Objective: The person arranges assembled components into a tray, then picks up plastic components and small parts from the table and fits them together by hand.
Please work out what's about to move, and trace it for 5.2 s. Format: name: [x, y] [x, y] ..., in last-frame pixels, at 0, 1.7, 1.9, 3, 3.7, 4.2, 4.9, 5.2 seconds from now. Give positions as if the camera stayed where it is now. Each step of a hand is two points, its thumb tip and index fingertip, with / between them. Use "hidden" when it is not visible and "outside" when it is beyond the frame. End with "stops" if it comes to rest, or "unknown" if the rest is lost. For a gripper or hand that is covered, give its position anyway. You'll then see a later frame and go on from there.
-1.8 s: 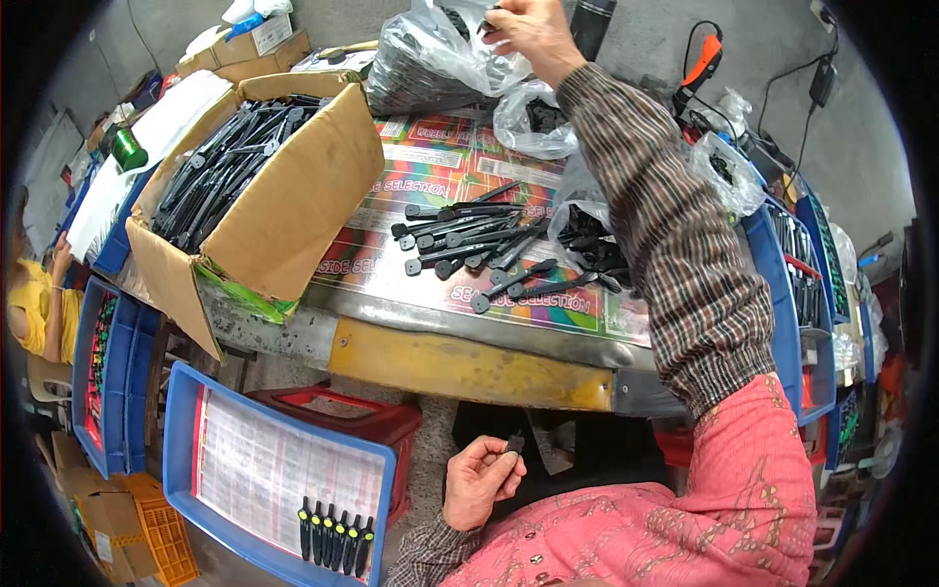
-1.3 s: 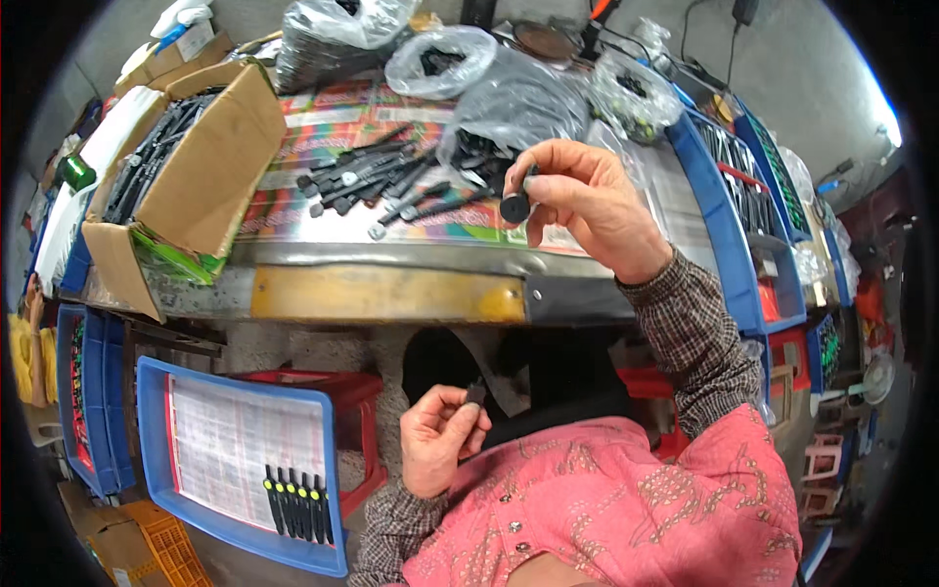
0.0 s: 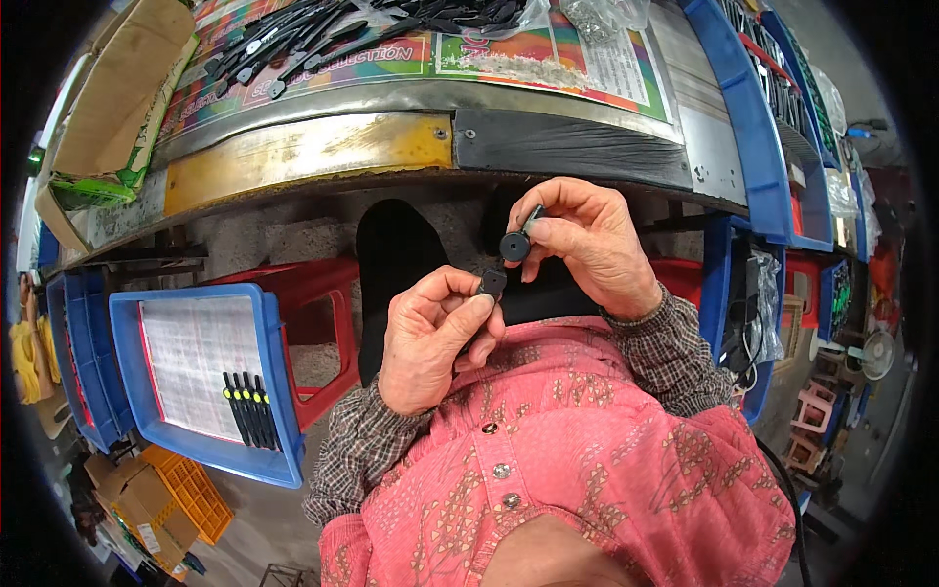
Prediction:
long black plastic handle piece: [487, 293] [506, 305] [509, 307] [503, 305] [499, 325] [497, 328] [495, 317] [487, 315]
short black plastic piece with round head: [518, 241] [539, 278] [539, 281] [523, 285] [513, 284] [511, 286] [509, 271] [503, 270]
left hand: [482, 298]/[488, 297] [506, 318]/[503, 303] [508, 318]/[504, 301] [508, 311]/[508, 309] [503, 304]/[505, 312] [502, 303]/[506, 313] [502, 291]/[506, 292] [495, 293]/[495, 291]
right hand: [533, 225]/[520, 218] [542, 279]/[536, 270] [548, 282]/[539, 270] [529, 273]/[518, 269] [514, 265]/[508, 271] [513, 270]/[509, 277] [509, 256]/[500, 261] [517, 270]/[505, 231]

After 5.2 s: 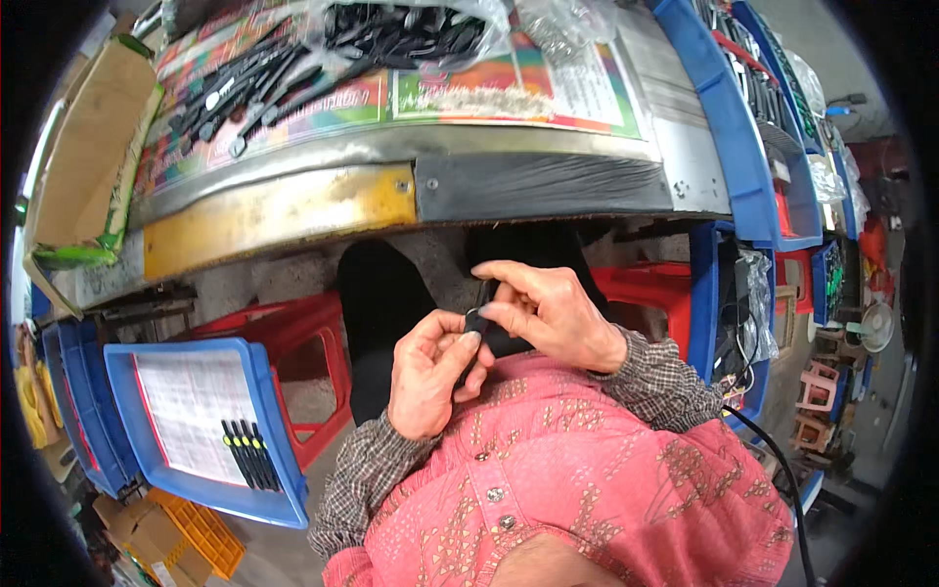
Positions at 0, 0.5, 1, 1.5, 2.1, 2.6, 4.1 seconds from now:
long black plastic handle piece: [468, 357] [449, 342] [448, 339] [454, 339] [453, 343] [455, 345] [461, 345]
short black plastic piece with round head: [480, 311] [457, 296] [456, 294] [464, 295] [461, 298] [463, 297] [468, 294]
left hand: [475, 335]/[474, 331] [454, 323]/[452, 319] [453, 318]/[450, 315] [458, 320]/[458, 317] [457, 322]/[455, 318] [460, 323]/[458, 318] [463, 318]/[465, 319]
right hand: [494, 310]/[479, 272] [609, 59]/[603, 50] [564, 12]/[554, 11] [555, 10]/[558, 15] [563, 15]/[560, 13] [569, 10]/[569, 6] [540, 280]/[527, 270]

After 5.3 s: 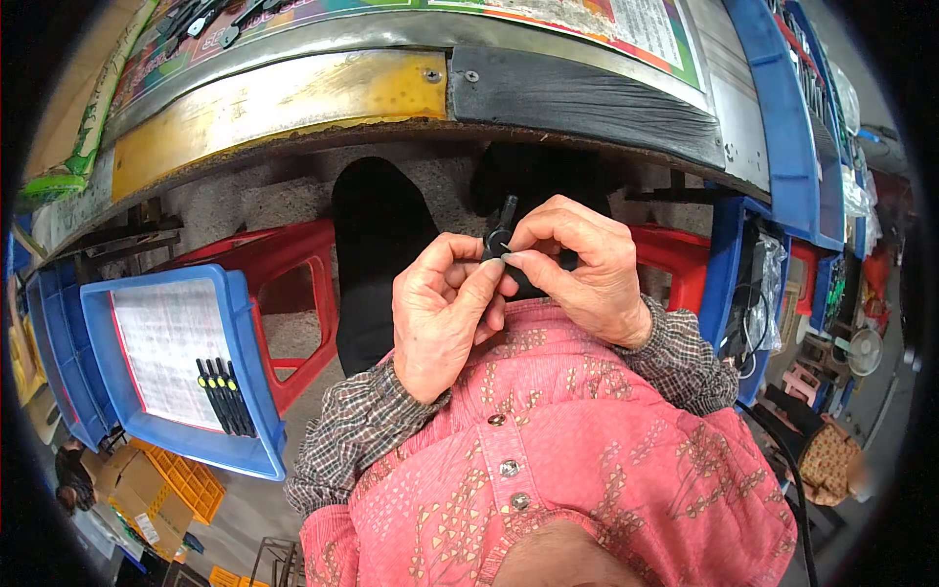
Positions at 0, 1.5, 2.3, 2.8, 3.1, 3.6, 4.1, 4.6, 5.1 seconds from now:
right hand: [520, 255]/[522, 243] [511, 242]/[504, 233] [503, 244]/[496, 237] [508, 244]/[516, 233] [507, 249]/[513, 237] [506, 247]/[519, 229] [501, 241]/[501, 241] stops

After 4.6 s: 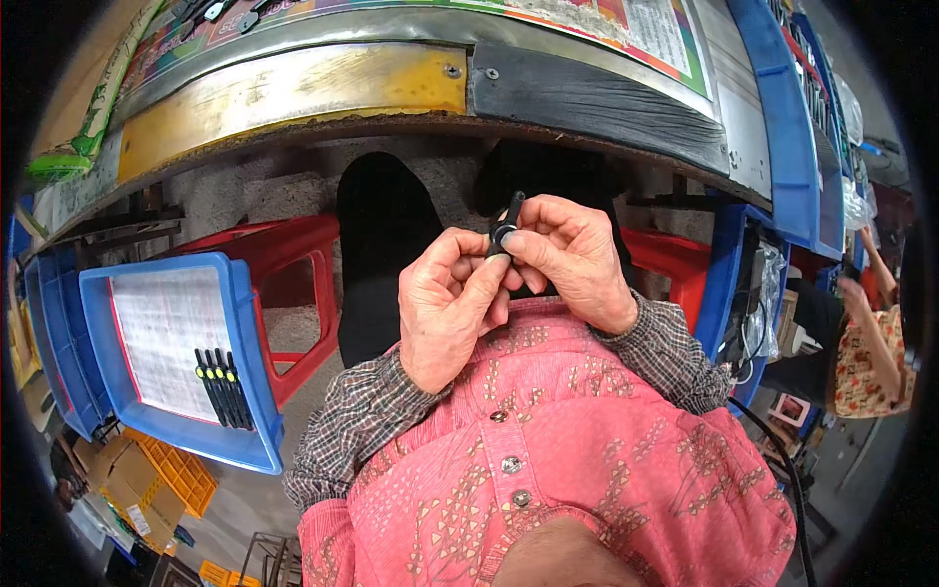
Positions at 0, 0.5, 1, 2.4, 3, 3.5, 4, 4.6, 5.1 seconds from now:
short black plastic piece with round head: [508, 222] [504, 223] [502, 224] [494, 214] [490, 213] [504, 217] [501, 214] stops
right hand: [510, 238]/[510, 240] [503, 237]/[507, 237] [517, 240]/[525, 225] [502, 239]/[511, 228] [506, 229]/[510, 226] [502, 235]/[503, 230] [502, 230]/[506, 236] [500, 230]/[505, 220] [511, 239]/[512, 227]

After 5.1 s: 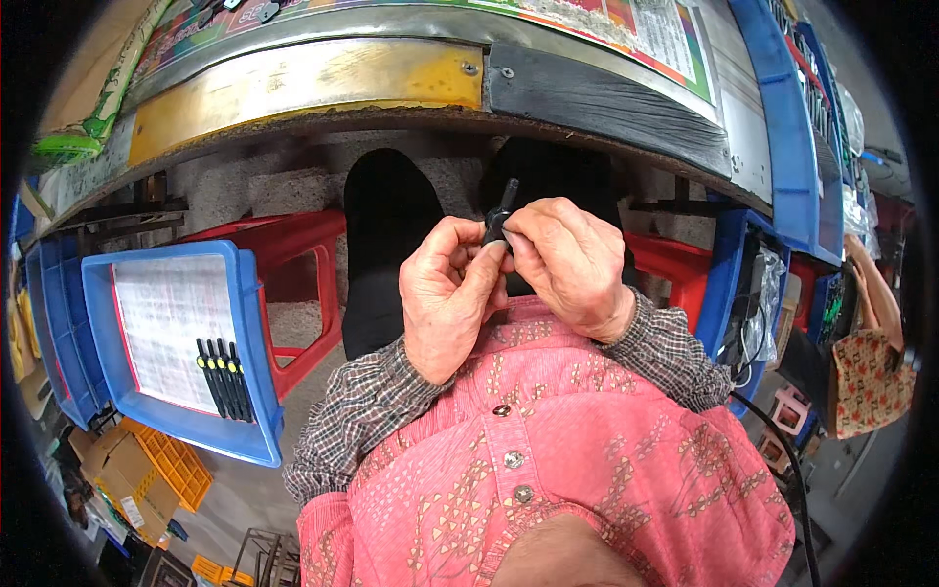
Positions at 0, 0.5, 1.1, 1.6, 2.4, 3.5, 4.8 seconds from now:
short black plastic piece with round head: [503, 208] [502, 206] [498, 204] [499, 204] [504, 205] [508, 215] [513, 224]
left hand: [499, 249]/[498, 242] [497, 248]/[494, 236] [497, 246]/[493, 236] [498, 245]/[495, 233] [501, 244]/[503, 241] [498, 251]/[501, 252] [503, 257]/[507, 258]
right hand: [519, 234]/[521, 222] [514, 227]/[518, 222] [514, 230]/[518, 216] [508, 222]/[519, 218] [503, 223]/[510, 219] [507, 231]/[511, 234] [510, 237]/[507, 236]

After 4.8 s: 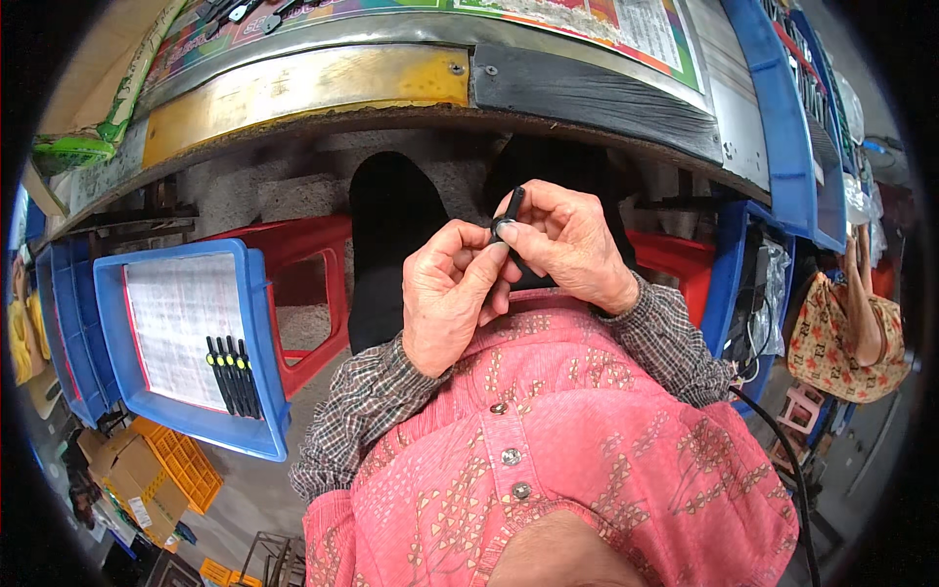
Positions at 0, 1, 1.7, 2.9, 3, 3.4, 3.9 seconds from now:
long black plastic handle piece: [496, 245] [494, 247] [488, 281] stops

